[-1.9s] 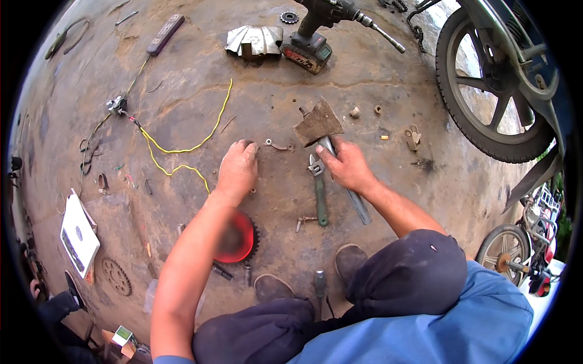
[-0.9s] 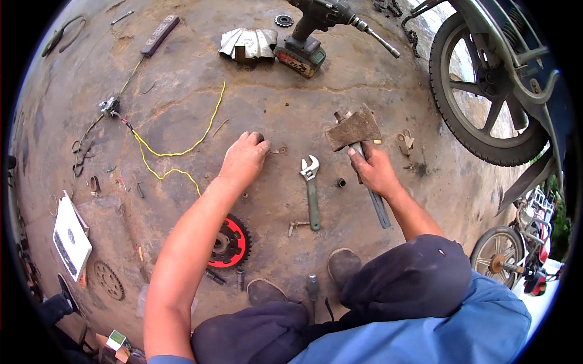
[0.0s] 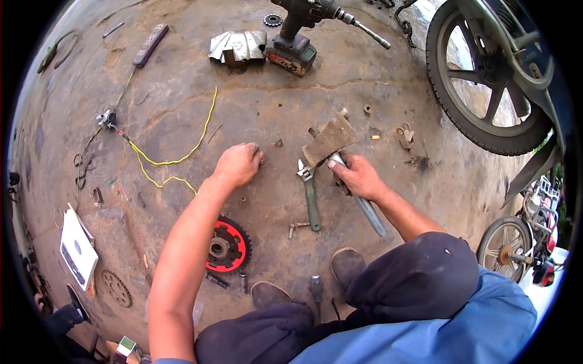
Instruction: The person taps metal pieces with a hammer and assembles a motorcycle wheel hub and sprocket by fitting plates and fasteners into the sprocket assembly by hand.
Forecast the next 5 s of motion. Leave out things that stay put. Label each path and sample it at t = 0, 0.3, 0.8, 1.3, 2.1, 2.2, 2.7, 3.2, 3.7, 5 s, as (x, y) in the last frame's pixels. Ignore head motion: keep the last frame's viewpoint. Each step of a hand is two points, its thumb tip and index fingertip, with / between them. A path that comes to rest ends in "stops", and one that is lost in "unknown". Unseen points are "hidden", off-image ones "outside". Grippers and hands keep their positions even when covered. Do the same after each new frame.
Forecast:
rusty axe-head hammer with metal handle: (340, 162) (321, 156) (302, 141) (384, 165) (296, 166) (302, 160) (394, 177) (380, 204) stops
small curved metal lock plate: (262, 157) (268, 148) (266, 148) (270, 151) (261, 156) (269, 162) (272, 156) (215, 145) (225, 266) (218, 263)
left hand: (261, 154)/(252, 151) (259, 160)/(251, 153) (260, 159)/(253, 152) (259, 162)/(257, 151) (257, 159)/(256, 149) (257, 159)/(257, 147) (265, 160)/(264, 154) (213, 154)/(212, 143) (225, 267)/(223, 264) (234, 260)/(223, 256)
right hand: (329, 164)/(337, 172) (312, 160)/(324, 159) (299, 146)/(311, 140) (376, 158)/(375, 169) (300, 175)/(307, 165) (307, 169)/(316, 160) (385, 172)/(392, 180) (347, 196)/(351, 187) (293, 225)/(292, 214) (300, 227)/(293, 223)

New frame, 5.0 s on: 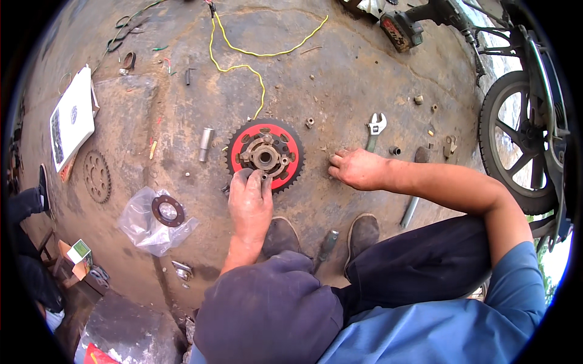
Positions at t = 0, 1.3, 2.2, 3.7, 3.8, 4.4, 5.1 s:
red and black sprocket with wheel hub: (265, 156) (265, 156) (265, 156) (255, 146) (250, 143) (257, 156) (262, 158)
short steel bolt: (332, 171) (337, 145) (264, 176) hidden hidden hidden hidden
small steel hex nut: (310, 122) (310, 122) (310, 122) (310, 122) (310, 122) (307, 120) (254, 154)
left hand: (268, 181)/(260, 171) (265, 182)/(255, 169) (265, 183)/(254, 172) (254, 181)/(264, 151) (248, 176)/(257, 146) (238, 170)/(233, 156) (252, 174)/(250, 163)
right hand: (344, 176)/(339, 169) (341, 150)/(344, 140) (280, 178)/(272, 169) (336, 121)/(339, 114) (335, 122)/(335, 114) (318, 125)/(312, 118) (262, 161)/(261, 151)

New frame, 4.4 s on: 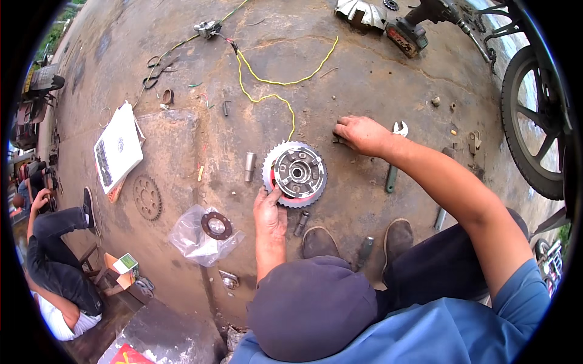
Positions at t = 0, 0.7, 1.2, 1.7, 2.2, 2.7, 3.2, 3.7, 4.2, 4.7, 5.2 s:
red and black sprocket with wheel hub: (295, 174) (297, 175) (299, 173) (301, 172) (303, 169) (333, 165) (315, 169) (318, 172) (316, 173) (317, 171) (321, 177)
small steel hex nut: (335, 138) (289, 172) (290, 178) (294, 171) hidden hidden hidden hidden hidden hidden hidden
left hand: (279, 187)/(274, 175) (292, 190)/(289, 181) (292, 192)/(290, 184) (295, 190)/(293, 182) (301, 189)/(300, 187) (345, 174)/(329, 151) (319, 163)/(312, 155) (321, 167)/(317, 155) (323, 168)/(318, 158) (323, 165)/(317, 154) (327, 169)/(320, 159)
right hand: (347, 141)/(340, 135) (298, 177)/(297, 169) (302, 191)/(294, 175) (306, 186)/(301, 170) (302, 194)/(305, 166) (354, 161)/(347, 151) (340, 156)/(327, 154) (344, 157)/(331, 158) (345, 158)/(330, 157) stops

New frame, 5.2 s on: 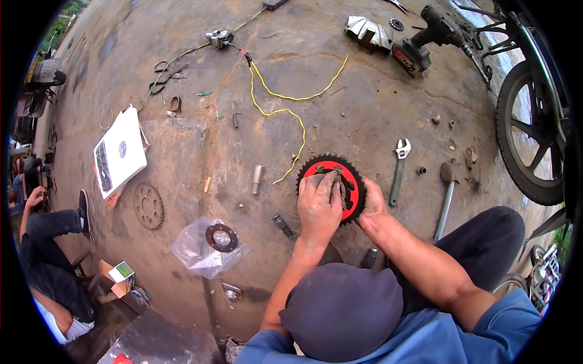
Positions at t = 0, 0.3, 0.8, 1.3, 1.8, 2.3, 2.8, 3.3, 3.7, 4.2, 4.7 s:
red and black sprocket with wheel hub: (332, 189) (328, 188) (324, 186) (322, 186) (320, 182) (279, 177) (285, 184) (293, 183) stops
small steel hex nut: hidden hidden hidden hidden hidden hidden (324, 155) (291, 184) (293, 184) (298, 184) (298, 188)
left hand: (338, 181)/(333, 172) (334, 182)/(327, 173) (325, 181)/(321, 174) (325, 180)/(320, 174) (335, 205)/(319, 182) (274, 198)/(266, 193) (268, 202)/(269, 195) (285, 200)/(286, 194) (286, 201)/(287, 194) stops
right hand: (356, 174)/(342, 172) (353, 175)/(342, 174) (348, 177)/(346, 177) (345, 179)/(348, 182) (342, 176)/(343, 178) (305, 172)/(301, 162) (325, 157)/(322, 150) (298, 187)/(297, 178) (300, 188)/(300, 179) (302, 190)/(302, 182) (305, 193)/(303, 185)

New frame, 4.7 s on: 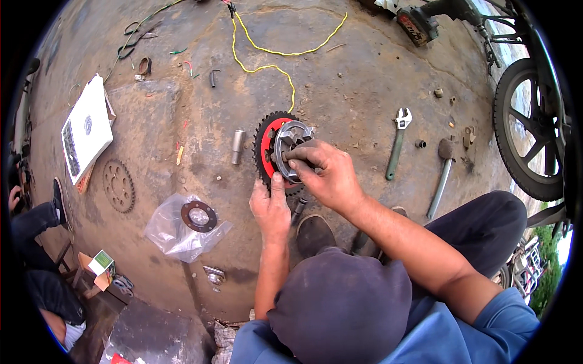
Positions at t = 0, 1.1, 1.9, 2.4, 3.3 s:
red and black sprocket with wheel hub: (283, 153) (308, 145) (304, 145) (302, 145) hidden
left hand: (277, 172)/(278, 167) (318, 158)/(307, 147) (312, 154)/(307, 143) (313, 156)/(310, 146) (297, 131)/(287, 128)
right hand: (296, 165)/(293, 155) (335, 153)/(328, 154) (334, 154)/(324, 148) (333, 154)/(322, 148) (318, 133)/(313, 132)

